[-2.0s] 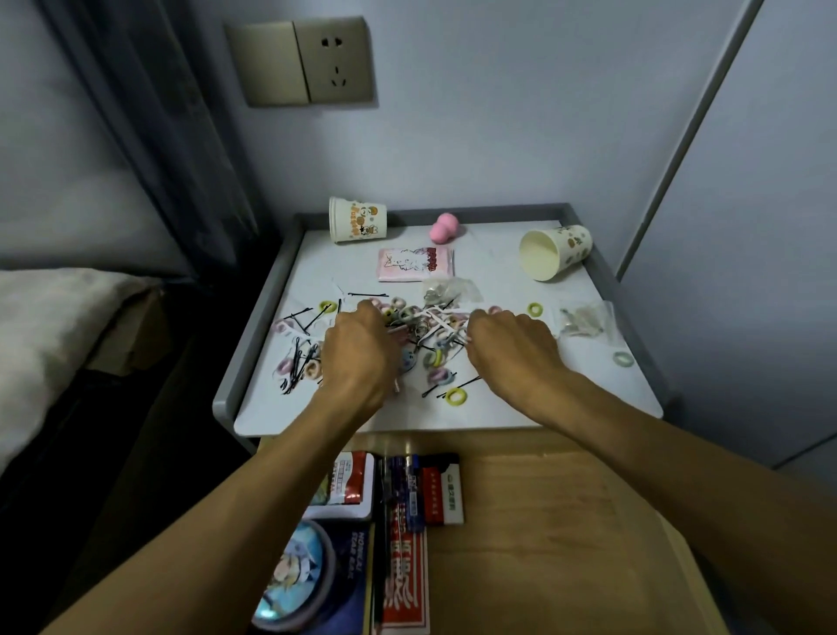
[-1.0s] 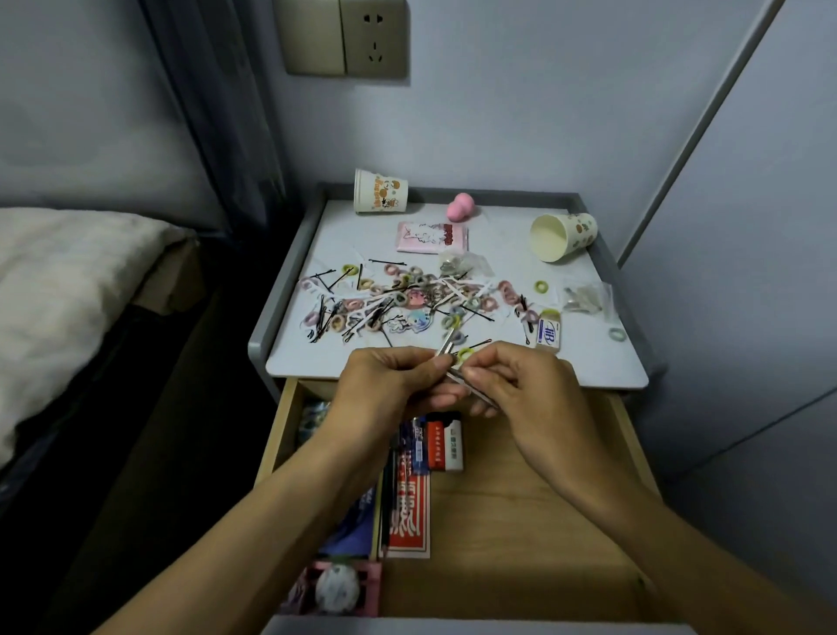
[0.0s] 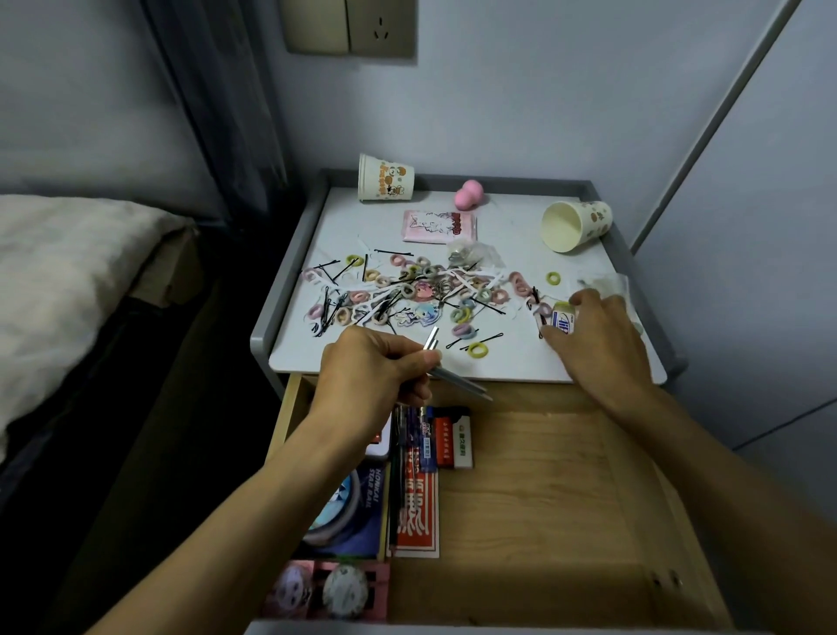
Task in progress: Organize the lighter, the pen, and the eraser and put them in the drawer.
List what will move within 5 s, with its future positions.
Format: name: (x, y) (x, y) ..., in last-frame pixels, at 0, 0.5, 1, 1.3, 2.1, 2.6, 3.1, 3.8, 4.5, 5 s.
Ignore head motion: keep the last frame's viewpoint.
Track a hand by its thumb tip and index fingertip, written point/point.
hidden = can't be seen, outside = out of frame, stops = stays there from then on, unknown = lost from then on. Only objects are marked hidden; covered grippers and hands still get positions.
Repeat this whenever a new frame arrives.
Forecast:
silver hex key: (442, 371) (439, 399) (427, 426) (418, 417) (408, 437) (482, 433) (479, 438) (472, 440) stops
silver hex key: (460, 382) (453, 410) (441, 439) (426, 427) (414, 447) (487, 437) (482, 441) (474, 442) hidden hidden
eraser in white and blue sleeve: (562, 318) (519, 426) (487, 516) (487, 516) (487, 516) (487, 516) (487, 516) (480, 522) (487, 435) (487, 435)
left hand: (430, 352)/(432, 360) (427, 378)/(425, 388) (418, 402)/(415, 413) (413, 409)/(411, 417) (387, 421)/(390, 433) (337, 432)/(320, 419) (339, 425)/(326, 417) (339, 429)/(326, 419) (334, 414)/(322, 412) (348, 398)/(331, 397)
right hand: (545, 326)/(572, 304) (528, 439)/(516, 396) (480, 463)/(463, 448) (437, 437)/(430, 442) (423, 475)/(424, 478) (481, 454)/(489, 450) (486, 424)/(479, 427) (455, 510)/(498, 482) (487, 460)/(480, 415) (488, 455)/(482, 419)

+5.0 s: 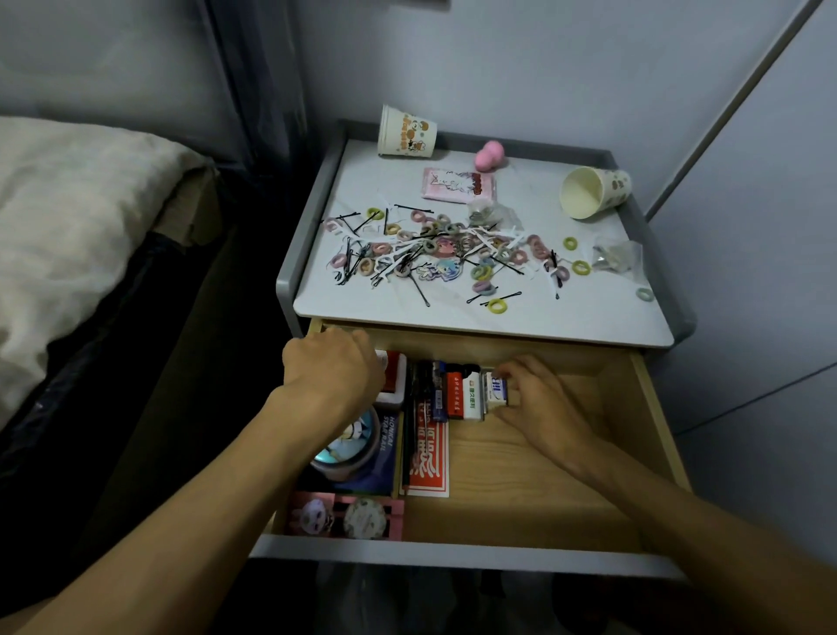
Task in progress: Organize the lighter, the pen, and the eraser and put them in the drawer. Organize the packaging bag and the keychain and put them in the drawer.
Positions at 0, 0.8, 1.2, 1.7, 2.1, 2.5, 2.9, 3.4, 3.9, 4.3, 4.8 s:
flat pink packet: (459, 186) (459, 186) (467, 187) (460, 182) (466, 124) (512, 146) (534, 212) (535, 230) (532, 236) stops
pink makeup sponge: (489, 156) (489, 156) (489, 156) (481, 159) (491, 94) (508, 118) (530, 188) (530, 210) (524, 218) stops
blue cartoon keychain: (443, 268) (443, 268) (443, 268) (443, 268) (443, 268) (443, 268) hidden hidden hidden hidden (467, 205)
pink cartoon keychain: (445, 246) (445, 246) (445, 246) (445, 246) (445, 246) (445, 246) hidden hidden hidden hidden (459, 223)
left hand: (371, 344)/(353, 344) (458, 211)/(457, 210) (462, 170)/(436, 163) (451, 173)/(431, 146) (442, 121)/(443, 100) (437, 141)/(433, 123) (453, 260)/(452, 228) (459, 271)/(455, 224) (449, 266)/(445, 238) (454, 262)/(451, 233) (464, 214)/(452, 210)
right hand: (497, 408)/(492, 375) (517, 220)/(512, 203) (501, 205)/(504, 204) (481, 160)/(487, 145) (488, 92)/(489, 102) (502, 115)/(495, 131) (523, 184)/(519, 194) (525, 207)/(520, 215) (519, 215)/(516, 222) stops

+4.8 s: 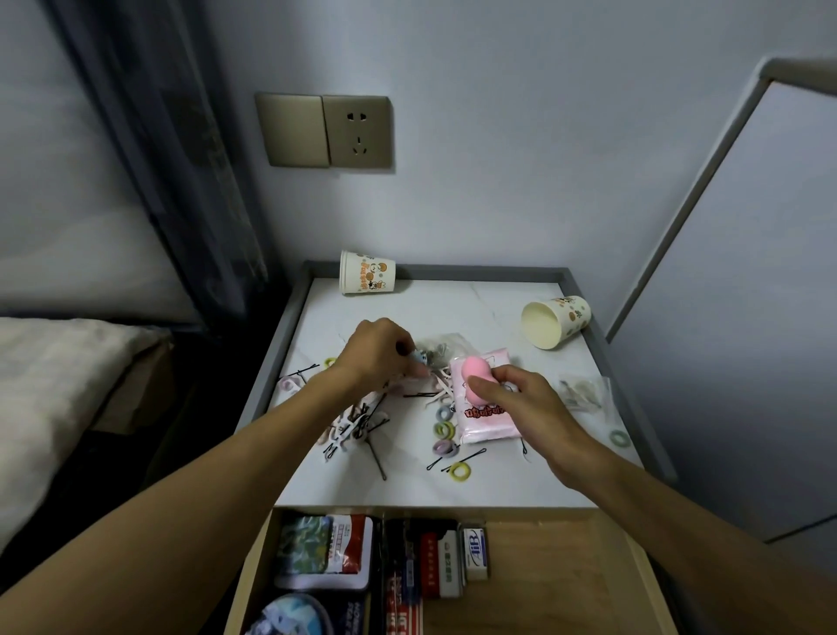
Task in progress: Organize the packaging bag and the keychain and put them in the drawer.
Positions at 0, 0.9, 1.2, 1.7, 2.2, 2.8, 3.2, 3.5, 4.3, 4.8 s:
flat pink packet: (487, 398) outside outside outside outside outside stops
pink makeup sponge: (479, 378) (557, 617) (548, 591) (531, 592) (540, 563) hidden hidden hidden hidden hidden
blue cartoon keychain: (422, 356) (427, 536) (415, 570) (440, 556) (420, 554) (429, 562) (433, 559) (432, 554) (451, 550) (479, 541)
pink cartoon keychain: (417, 372) (424, 566) (413, 598) (436, 580) (418, 576) (424, 587) (426, 583) (429, 582) (446, 571) (462, 565)
left hand: (422, 364)/(409, 360) (442, 518)/(417, 525) (438, 556)/(420, 554) (455, 542)/(430, 523) (436, 537)/(426, 532) (449, 539)/(435, 533) (451, 538)/(440, 532) (447, 535)/(438, 526) (455, 538)/(451, 531) (457, 531)/(468, 532)
right hand: (473, 376)/(470, 377) (543, 620)/(543, 617) (540, 590)/(546, 590) (514, 596)/(523, 546) (531, 574)/(535, 536) (539, 576)/(558, 530) (538, 591)/(559, 528) (559, 568)/(559, 520) (510, 562)/(494, 544) (498, 548)/(489, 547)

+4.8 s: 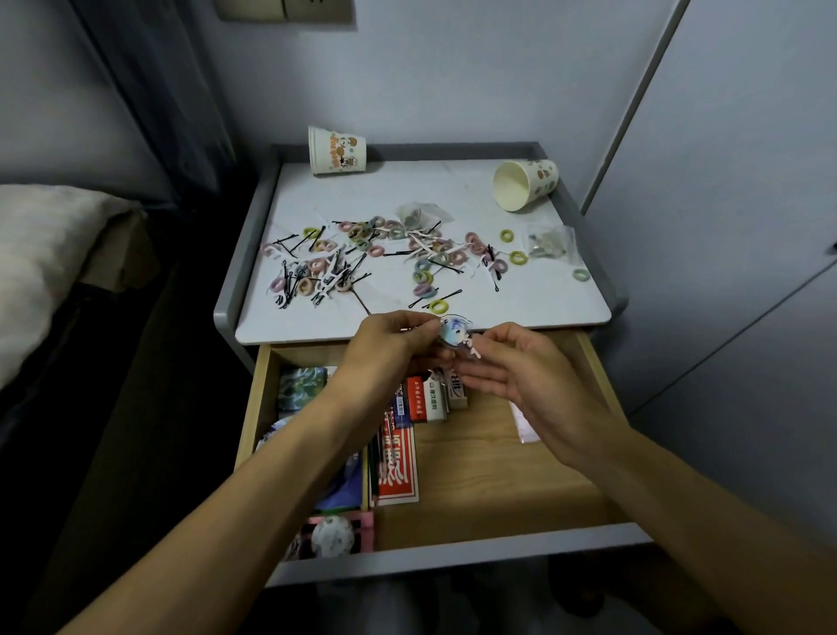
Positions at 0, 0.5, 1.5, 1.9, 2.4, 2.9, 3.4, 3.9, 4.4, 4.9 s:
blue cartoon keychain: (456, 334) (442, 339) (455, 340) (423, 380) (419, 395) (420, 448) (436, 444) stops
pink cartoon keychain: (443, 359) (422, 365) (390, 407) (391, 394) (394, 396) (400, 426) (403, 447) stops
left hand: (437, 328)/(447, 333) (439, 333)/(433, 334) (422, 368)/(414, 367) (401, 330)/(401, 347) (395, 341)/(393, 349) (406, 411)/(415, 399) (399, 410)/(407, 395) (404, 406)/(408, 394) (407, 394)/(403, 379) (417, 214)/(398, 196)
right hand: (474, 339)/(466, 344) (437, 349)/(436, 335) (453, 332)/(435, 325) (419, 383)/(418, 370) (408, 395)/(414, 393) (416, 453)/(419, 448) (440, 444)/(443, 444) (437, 445)/(440, 436) (486, 353)/(483, 352) (543, 250)/(528, 233)

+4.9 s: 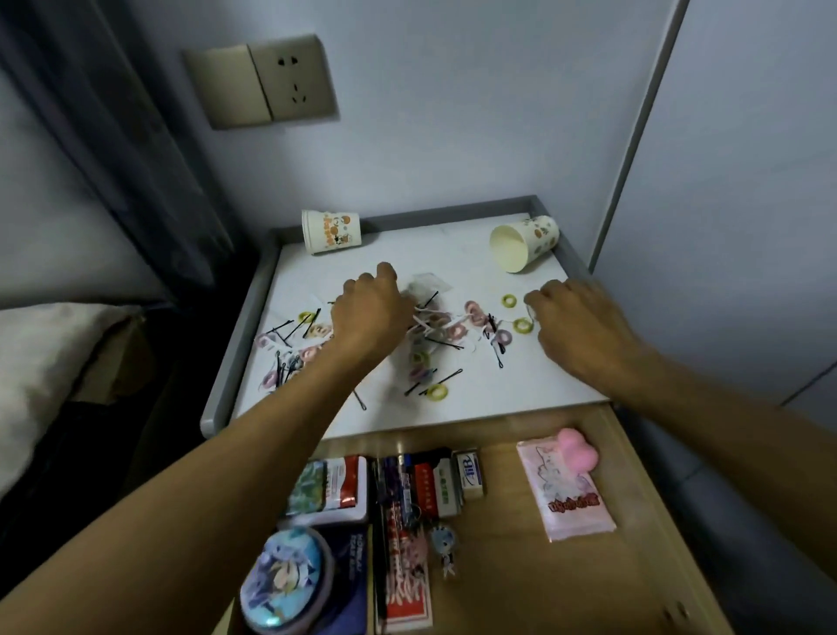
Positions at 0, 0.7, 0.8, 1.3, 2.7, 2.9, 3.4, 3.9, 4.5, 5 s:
small clear zip bag: (425, 288) (436, 278) (417, 255) (423, 354) (407, 458) (409, 458) (390, 445) (389, 446) (366, 458) (369, 495)
small clear zip bag: (539, 299) (521, 282) (520, 289) (488, 339) (424, 446) (432, 449) (421, 435) (425, 431) (469, 446) (504, 465)
left hand: (409, 291)/(389, 274) (425, 271)/(417, 264) (427, 263)/(413, 244) (390, 350)/(410, 347) (399, 414)/(403, 418) (400, 410)/(402, 417) (377, 403)/(381, 412) (375, 403)/(379, 410) (388, 428)/(372, 415) (380, 471)/(373, 456)
right hand: (548, 316)/(530, 298) (521, 279)/(517, 261) (520, 275)/(516, 258) (494, 316)/(489, 301) (444, 405)/(429, 420) (447, 401)/(429, 413) (425, 409)/(415, 417) (450, 397)/(439, 409) (463, 440)/(458, 452) (516, 460)/(518, 453)

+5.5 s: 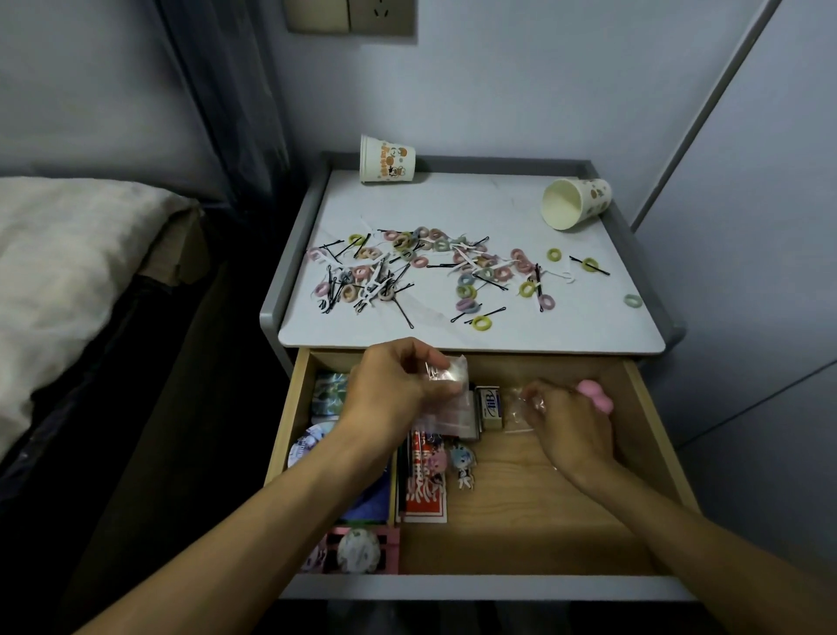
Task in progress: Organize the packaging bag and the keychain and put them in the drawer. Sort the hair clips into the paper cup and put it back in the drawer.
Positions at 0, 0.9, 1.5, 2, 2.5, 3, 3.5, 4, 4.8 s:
small clear zip bag: (446, 395) (505, 409) (495, 408) (530, 409) stops
printed paper cup: (575, 202) (575, 202) (575, 202) (575, 202) (575, 202) (575, 202) (570, 203) (503, 252) (473, 266)
left hand: (459, 386)/(448, 369) (499, 400)/(488, 384) (499, 400)/(490, 392) (446, 384)/(456, 378) (441, 358)/(454, 360) (458, 290)/(468, 289) (437, 272)/(447, 269) (526, 310)/(485, 193) (517, 284)/(453, 202)
right hand: (527, 408)/(522, 395) (519, 366)/(516, 382) (501, 393)/(505, 361) (554, 402)/(539, 397) (537, 407)/(521, 390) (591, 277)/(571, 261) (576, 232)/(576, 189) (508, 248)/(488, 234) (580, 254)/(592, 267)

